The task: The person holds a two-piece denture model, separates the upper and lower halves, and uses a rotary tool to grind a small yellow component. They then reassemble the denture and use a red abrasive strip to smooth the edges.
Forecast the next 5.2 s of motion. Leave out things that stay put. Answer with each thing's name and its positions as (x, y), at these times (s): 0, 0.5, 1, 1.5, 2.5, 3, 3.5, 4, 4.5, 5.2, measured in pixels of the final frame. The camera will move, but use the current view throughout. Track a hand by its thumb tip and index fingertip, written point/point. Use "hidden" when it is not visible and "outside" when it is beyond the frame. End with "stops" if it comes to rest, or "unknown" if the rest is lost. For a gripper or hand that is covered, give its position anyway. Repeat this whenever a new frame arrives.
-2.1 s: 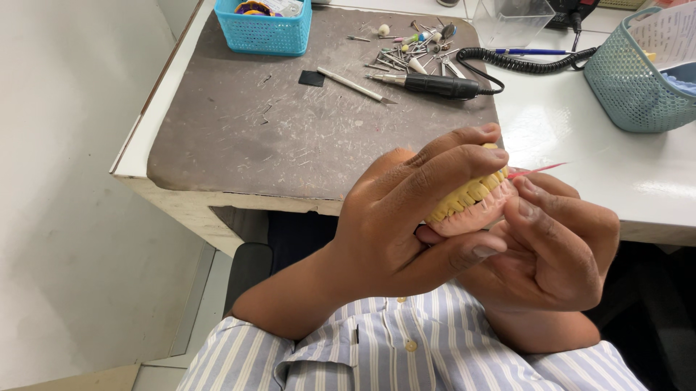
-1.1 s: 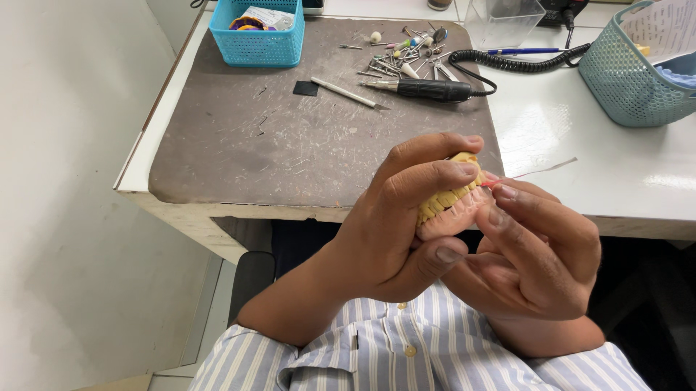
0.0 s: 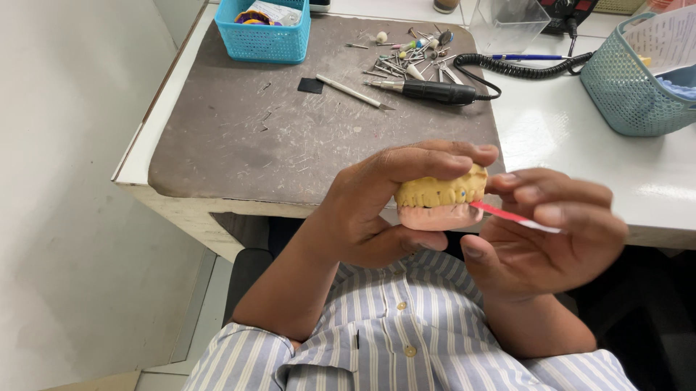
yellow dental cast: (442, 189) (483, 203) (491, 190) (498, 204) (461, 140) (404, 101) (358, 103) (380, 121) (384, 124) (351, 125)
pink dental cast: (439, 217) (475, 221) (491, 216) (479, 227) (478, 164) (423, 127) (401, 126) (415, 120) stops
red and dark blue paper strip: (511, 216) (507, 256) (535, 232) (526, 262) (511, 128) (437, 83) (415, 139) (419, 162) stops
small yellowish dental crown: hidden hidden hidden hidden hidden hidden hidden (392, 102) (396, 111) (415, 135)
left hand: (446, 247)/(457, 167) (455, 225)/(467, 184) (459, 243)/(464, 167) (473, 252)/(478, 187) (451, 192)/(426, 137) (390, 120)/(387, 113) (325, 78)/(347, 74) (361, 93)/(376, 92) (374, 98)/(378, 102) (397, 142)/(393, 134)
right hand: (473, 241)/(542, 208) (445, 229)/(496, 179) (450, 236)/(502, 160) (486, 227)/(516, 241) (431, 177)/(477, 150) (399, 153)/(429, 100) (396, 139)/(410, 116) (392, 117)/(402, 97) (394, 115)/(406, 111) (409, 135)/(428, 127)

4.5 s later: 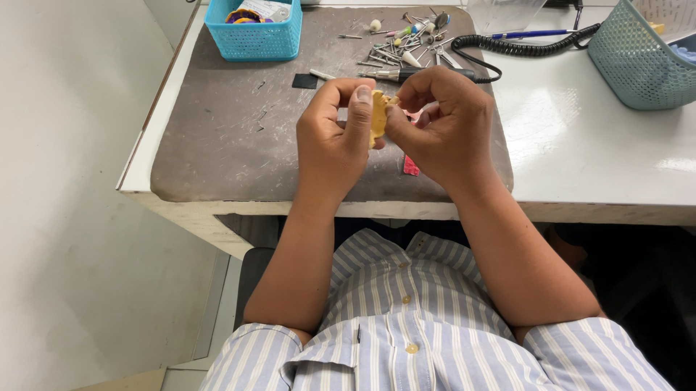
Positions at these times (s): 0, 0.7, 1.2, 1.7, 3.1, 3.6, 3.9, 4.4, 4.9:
yellow dental cast: (377, 116) (340, 120) (340, 120) (340, 120) (340, 120) hidden hidden hidden hidden
small yellowish dental crown: (393, 101) (411, 125) (416, 145) (374, 103) (387, 109) (396, 106) stops
black corded rotary handpiece: (419, 74) (419, 74) (419, 74) (423, 77) (435, 102) (436, 108) stops
left hand: (368, 89)/(374, 93) (393, 134)/(389, 126) (411, 154)/(408, 151) (374, 110)/(368, 114) (396, 118)/(382, 120) (405, 119)/(390, 119) stops
right hand: (391, 105)/(404, 101) (406, 125)/(424, 116) (421, 151)/(433, 138) (431, 97)/(421, 65) (390, 123)/(442, 118) (389, 124)/(446, 126) stops

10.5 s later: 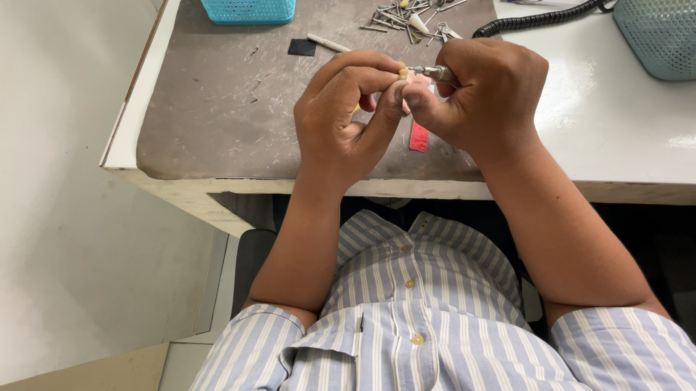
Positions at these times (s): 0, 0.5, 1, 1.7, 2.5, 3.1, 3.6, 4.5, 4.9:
yellow dental cast: hidden hidden hidden hidden (345, 107) (345, 107) (345, 107) (345, 107) (337, 77)
small yellowish dental crown: (403, 74) (401, 75) (400, 76) (399, 76) (396, 75) (383, 76) (389, 62) (424, 46) (429, 31)
black corded rotary handpiece: (448, 74) (441, 78) (440, 78) (440, 78) (459, 61) (462, 54) (472, 59) (501, 76) (501, 76)
left hand: (405, 84)/(399, 86) (408, 86)/(397, 88) (406, 87)/(395, 89) (405, 87)/(396, 88) (396, 87)/(390, 93) (380, 95)/(375, 84) (388, 76)/(383, 72) (340, 92)/(313, 63) (336, 68)/(320, 58)
right hand: (400, 94)/(460, 97) (400, 85)/(456, 100) (401, 85)/(452, 99) (399, 87)/(453, 101) (423, 71)/(465, 80) (460, 67)/(468, 51) (457, 45)/(456, 22) (425, 55)/(430, 47) (429, 38)/(433, 36)

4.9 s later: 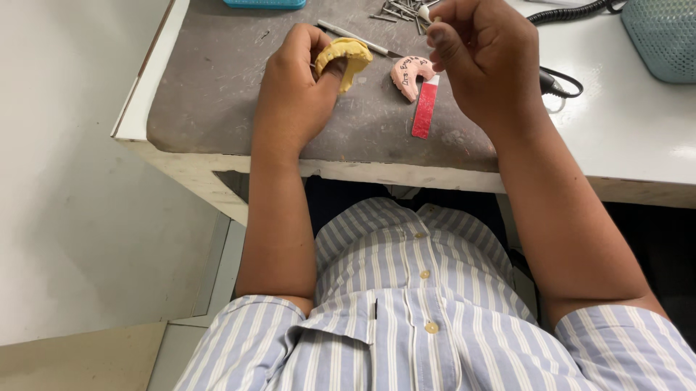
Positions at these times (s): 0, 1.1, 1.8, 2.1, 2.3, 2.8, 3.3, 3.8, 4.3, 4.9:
yellow dental cast: (344, 62) (367, 96) (380, 108) (377, 120) (376, 106) (385, 103) (371, 75) (332, 42) (338, 48) (340, 52)
small yellowish dental crown: (436, 21) (380, 86) hidden hidden hidden hidden hidden hidden hidden hidden
left hand: (344, 55)/(328, 43) (378, 110)/(377, 80) (387, 121)/(393, 82) (384, 134)/(395, 96) (386, 113)/(388, 86) (399, 146)/(396, 76) (379, 111)/(372, 49) (346, 71)/(323, 6) (354, 76)/(332, 10) (354, 80)/(334, 13)
right hand: (436, 28)/(440, 26) (380, 104)/(382, 87) (396, 120)/(405, 94) (390, 133)/(403, 109) (392, 118)/(398, 96) (409, 87)/(408, 73) (457, 58)/(449, 52) (423, 114)/(445, 73) (418, 140)/(423, 104) (418, 135)/(403, 108)

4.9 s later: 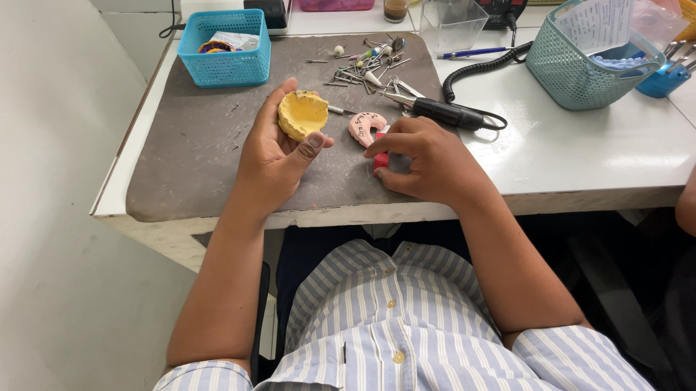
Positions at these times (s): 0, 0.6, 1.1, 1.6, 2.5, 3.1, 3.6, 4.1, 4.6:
yellow dental cast: (303, 115) (310, 117) (310, 116) (348, 143) (364, 175) (341, 158) (348, 172) stops
pink dental cast: (365, 126) (365, 126) (365, 126) (365, 126) (365, 126) (365, 126) (379, 103) (362, 169) (363, 173)
red and dark blue paper strip: (381, 155) (378, 155) (401, 137) (412, 106) (379, 135) (321, 108) (336, 136) (333, 140) (329, 144)
left hand: (319, 136)/(295, 84) (327, 141)/(300, 85) (325, 139)/(303, 85) (354, 170)/(351, 108) (371, 219)/(369, 145) (341, 196)/(336, 126) (358, 216)/(352, 141) (367, 210)/(355, 143) (367, 218)/(360, 140)
right hand: (384, 176)/(367, 155) (385, 174)/(370, 159) (408, 149)/(403, 133) (428, 114)/(438, 96) (390, 154)/(385, 131) (382, 151)/(382, 108) (390, 119)/(378, 79) (379, 202)/(375, 143) (372, 205)/(376, 156)

